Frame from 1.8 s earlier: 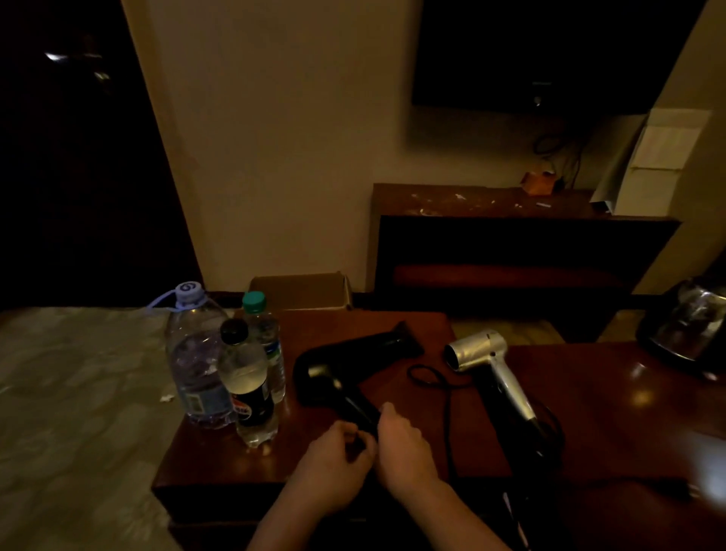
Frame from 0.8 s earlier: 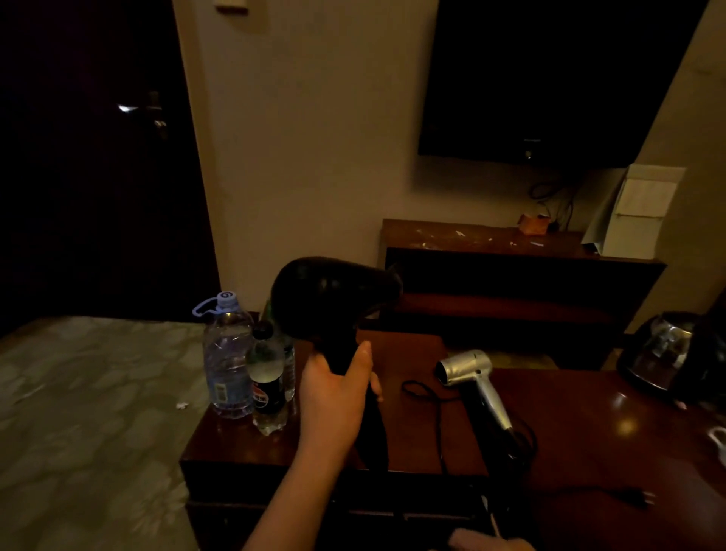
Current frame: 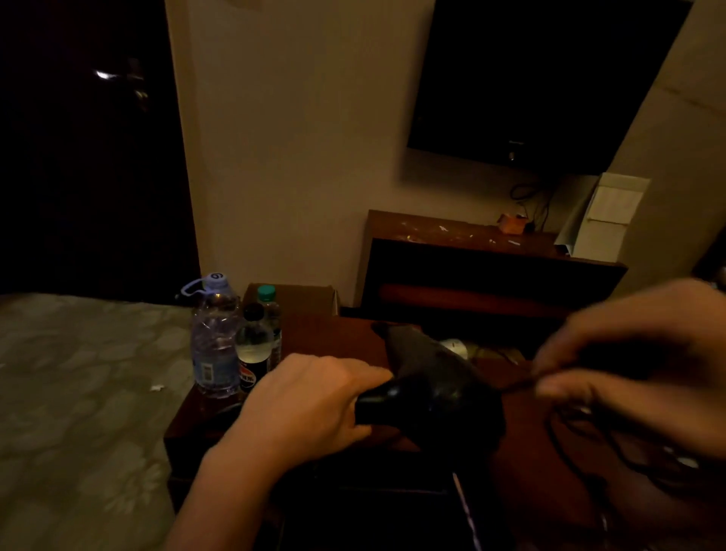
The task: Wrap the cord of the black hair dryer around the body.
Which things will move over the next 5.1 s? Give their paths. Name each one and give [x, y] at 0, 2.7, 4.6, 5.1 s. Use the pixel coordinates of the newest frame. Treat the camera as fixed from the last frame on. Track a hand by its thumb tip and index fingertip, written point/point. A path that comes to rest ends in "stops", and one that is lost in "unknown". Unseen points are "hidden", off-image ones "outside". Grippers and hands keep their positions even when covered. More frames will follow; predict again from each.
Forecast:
black hair dryer: [431, 395] [387, 368] [335, 338] [310, 331]
left hand: [391, 413]/[412, 374] [363, 406]/[358, 395] [384, 345]/[387, 356] unknown
right hand: [543, 393]/[525, 387] [416, 381]/[418, 382] [361, 406]/[377, 366] unknown

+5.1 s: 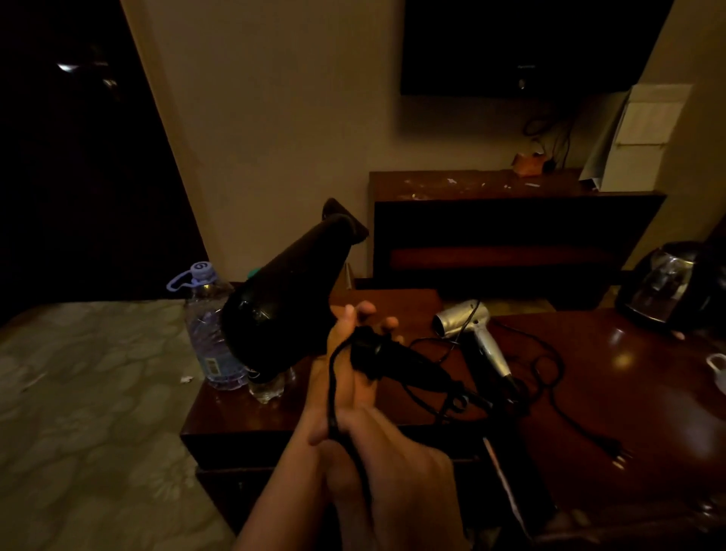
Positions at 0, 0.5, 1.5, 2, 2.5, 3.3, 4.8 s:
black hair dryer: [297, 315] [268, 311] [318, 307] [330, 312] [263, 318] [305, 315] [353, 315]

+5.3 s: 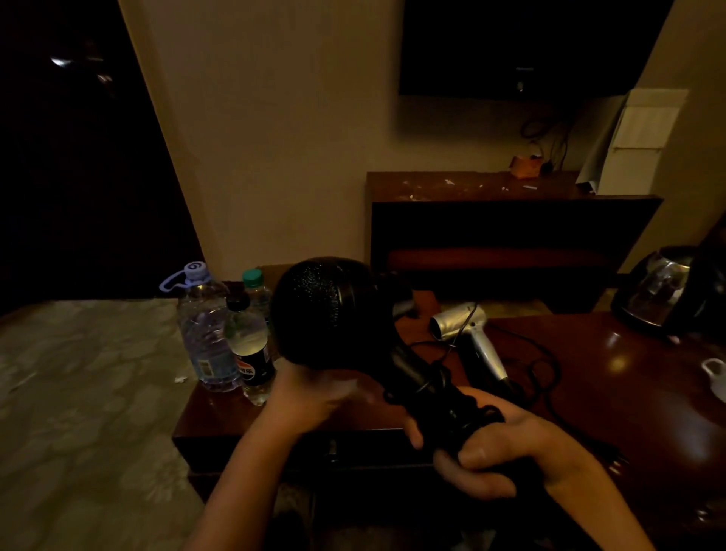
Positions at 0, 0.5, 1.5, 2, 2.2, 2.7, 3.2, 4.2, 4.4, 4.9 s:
black hair dryer: [346, 330] [344, 342] [337, 323] [311, 304] [313, 320] [324, 326] [332, 333] [292, 318] [273, 314] [284, 317]

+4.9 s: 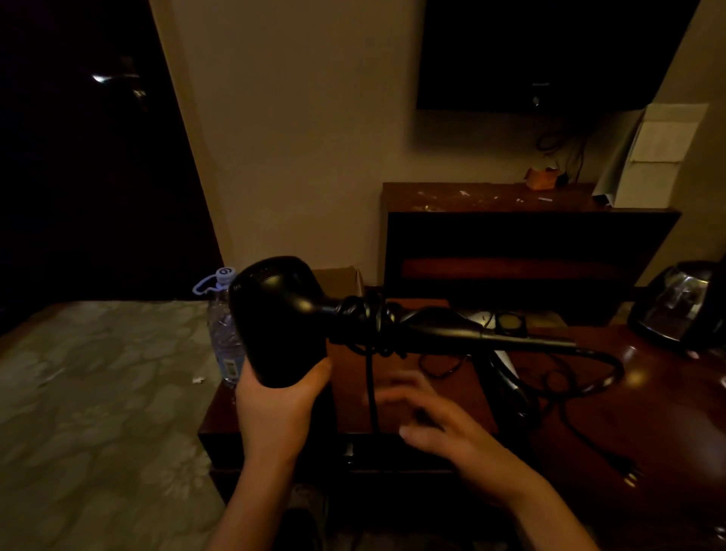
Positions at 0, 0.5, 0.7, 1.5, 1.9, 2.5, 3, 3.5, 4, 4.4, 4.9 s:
black hair dryer: [312, 322] [343, 357] [331, 338] [364, 352] [382, 386] [329, 331] [371, 380] [348, 349] [354, 351] [352, 345] [327, 337]
left hand: [332, 361]/[293, 334] [338, 407]/[315, 357] [331, 381]/[295, 330] [369, 409]/[347, 365] [372, 439]/[349, 377] [354, 376]/[312, 351] [366, 426]/[336, 367] [356, 379]/[298, 353] [360, 378]/[299, 356] [364, 374]/[304, 356] [344, 381]/[318, 353]
right hand: [397, 435]/[371, 390] [469, 337]/[464, 373] [492, 349]/[457, 362] [395, 400]/[427, 438] [469, 343]/[481, 390] [355, 406]/[352, 430] [459, 345]/[461, 401] [406, 385]/[402, 394] [428, 388]/[420, 424] [408, 384]/[389, 412] [432, 390]/[453, 416]

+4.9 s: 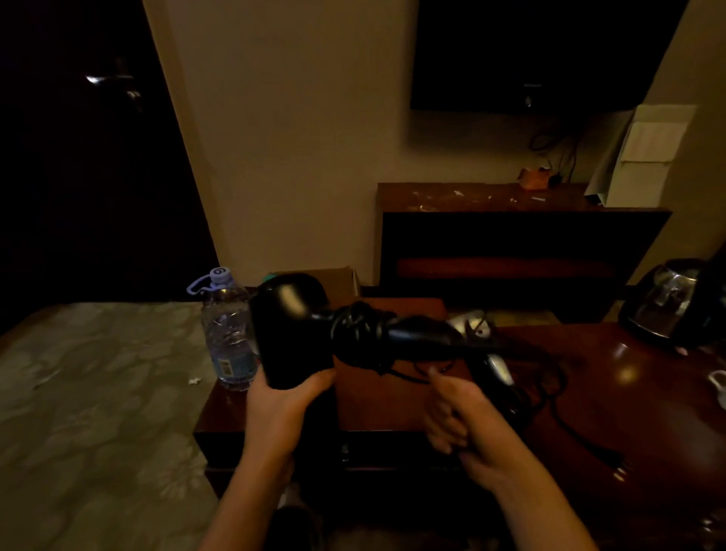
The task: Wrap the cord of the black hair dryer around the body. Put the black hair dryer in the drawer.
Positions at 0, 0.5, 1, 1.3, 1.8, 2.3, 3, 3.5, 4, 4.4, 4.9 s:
black hair dryer: [320, 335] [348, 361] [347, 353] [351, 362] [381, 402] [395, 430] [373, 412] [370, 403] [358, 416] [329, 440] [327, 516]
left hand: [336, 378]/[311, 351] [348, 398]/[299, 359] [361, 385]/[305, 365] [369, 398]/[322, 382] [384, 446]/[378, 448] [365, 410]/[392, 439] [363, 443]/[372, 439] [375, 445]/[370, 423] [357, 481]/[336, 399] [304, 506]/[311, 424] outside/[313, 495]
right hand: [421, 385]/[443, 411] [455, 360]/[433, 386] [420, 383]/[427, 367] [410, 396]/[431, 415] [396, 417]/[409, 364] [417, 386]/[416, 380] [402, 417]/[402, 373] [405, 405]/[424, 388] [442, 384]/[404, 396] [412, 473]/[398, 416] [348, 549]/[346, 545]

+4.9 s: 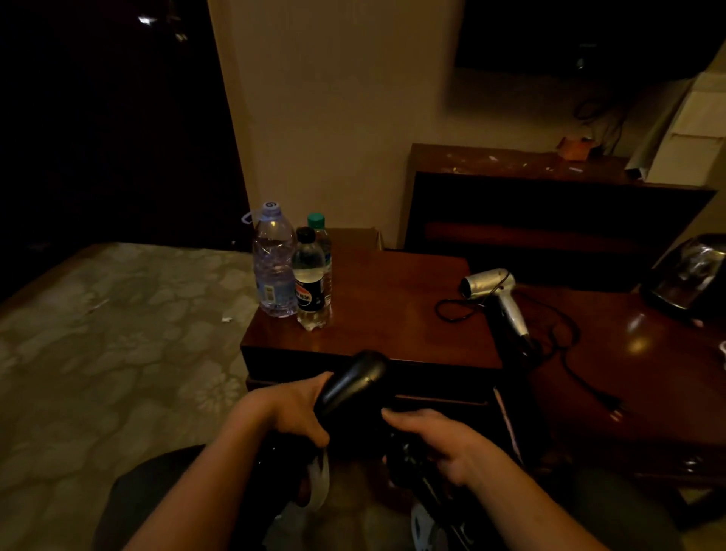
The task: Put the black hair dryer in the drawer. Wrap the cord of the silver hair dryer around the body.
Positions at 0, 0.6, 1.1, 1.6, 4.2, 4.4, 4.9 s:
black hair dryer: [357, 409] [373, 456] [374, 436] [379, 426] hidden hidden hidden
left hand: [319, 447]/[345, 396] [350, 462]/[335, 445] [330, 446]/[326, 414] [332, 432]/[326, 413] [371, 456]/[381, 448] [387, 430]/[412, 431] [456, 317]/[462, 290]
right hand: [376, 428]/[372, 432] [376, 473]/[375, 494] [379, 440]/[373, 451] [393, 443]/[389, 456] [396, 410]/[385, 411] [405, 449]/[398, 458] [493, 310]/[503, 295]

